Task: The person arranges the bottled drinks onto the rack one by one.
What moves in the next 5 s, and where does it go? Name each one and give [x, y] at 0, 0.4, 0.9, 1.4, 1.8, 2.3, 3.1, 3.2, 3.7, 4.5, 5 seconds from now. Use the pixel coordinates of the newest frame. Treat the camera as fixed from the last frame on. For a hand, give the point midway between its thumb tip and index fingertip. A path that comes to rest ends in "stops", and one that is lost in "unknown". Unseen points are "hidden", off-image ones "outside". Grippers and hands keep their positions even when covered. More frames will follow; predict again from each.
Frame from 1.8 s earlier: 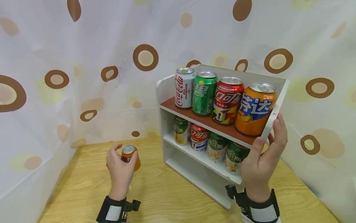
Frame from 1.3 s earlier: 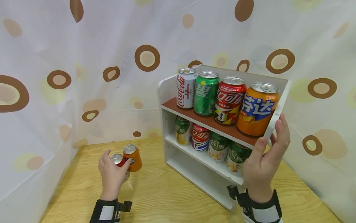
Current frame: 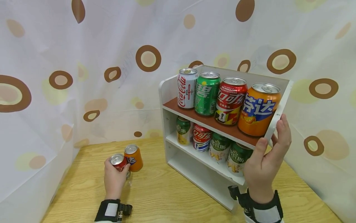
red Coca-Cola can: [121, 167] [120, 167] [120, 167] [120, 167] [120, 164] [140, 159] [178, 164] [179, 165] [185, 165] [189, 164] [189, 164]
left hand: [126, 160] [126, 160] [126, 160] [126, 162] [128, 157] [147, 151] [183, 158] [185, 158] [191, 159] [194, 155] [193, 158]

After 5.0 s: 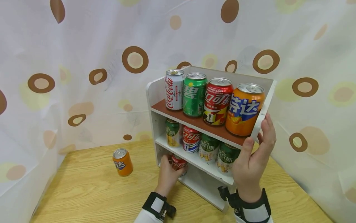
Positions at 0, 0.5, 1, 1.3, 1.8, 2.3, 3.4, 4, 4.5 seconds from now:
red Coca-Cola can: [179, 165] [180, 166] [180, 166] [181, 166] [183, 168] [195, 175] [215, 184] [218, 186] [219, 187]
left hand: [184, 159] [185, 160] [185, 160] [183, 163] [186, 163] [197, 168] [215, 175] [218, 179] [219, 179]

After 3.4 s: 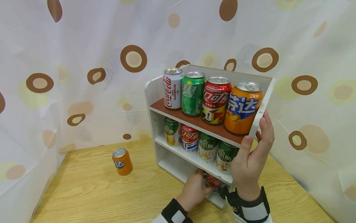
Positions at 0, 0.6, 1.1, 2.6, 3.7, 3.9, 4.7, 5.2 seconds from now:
orange Fanta can: [122, 162] [122, 162] [122, 162] [122, 162] [123, 161] [123, 162] [129, 163] [151, 166]
left hand: [215, 174] [218, 178] [218, 177] [148, 146] [128, 155] [128, 155] [136, 156] [157, 159]

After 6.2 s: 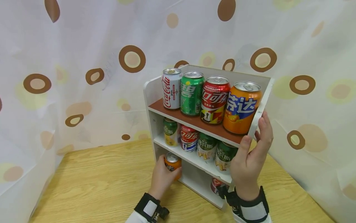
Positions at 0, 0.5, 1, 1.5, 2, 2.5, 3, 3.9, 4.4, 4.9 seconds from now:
orange Fanta can: [174, 167] [176, 166] [176, 165] [176, 166] [176, 166] [177, 166] [177, 165] [180, 166] [187, 170] [195, 173]
left hand: [179, 160] [182, 158] [181, 161] [180, 163] [181, 163] [182, 161] [182, 160] [185, 164] [191, 167] [199, 170]

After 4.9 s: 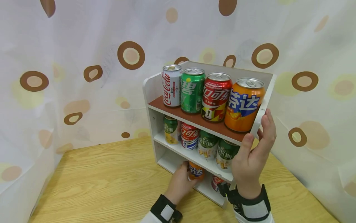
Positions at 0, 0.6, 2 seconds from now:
orange Fanta can: [196, 172] [203, 174] [203, 175]
left hand: [200, 168] [205, 169] [185, 169]

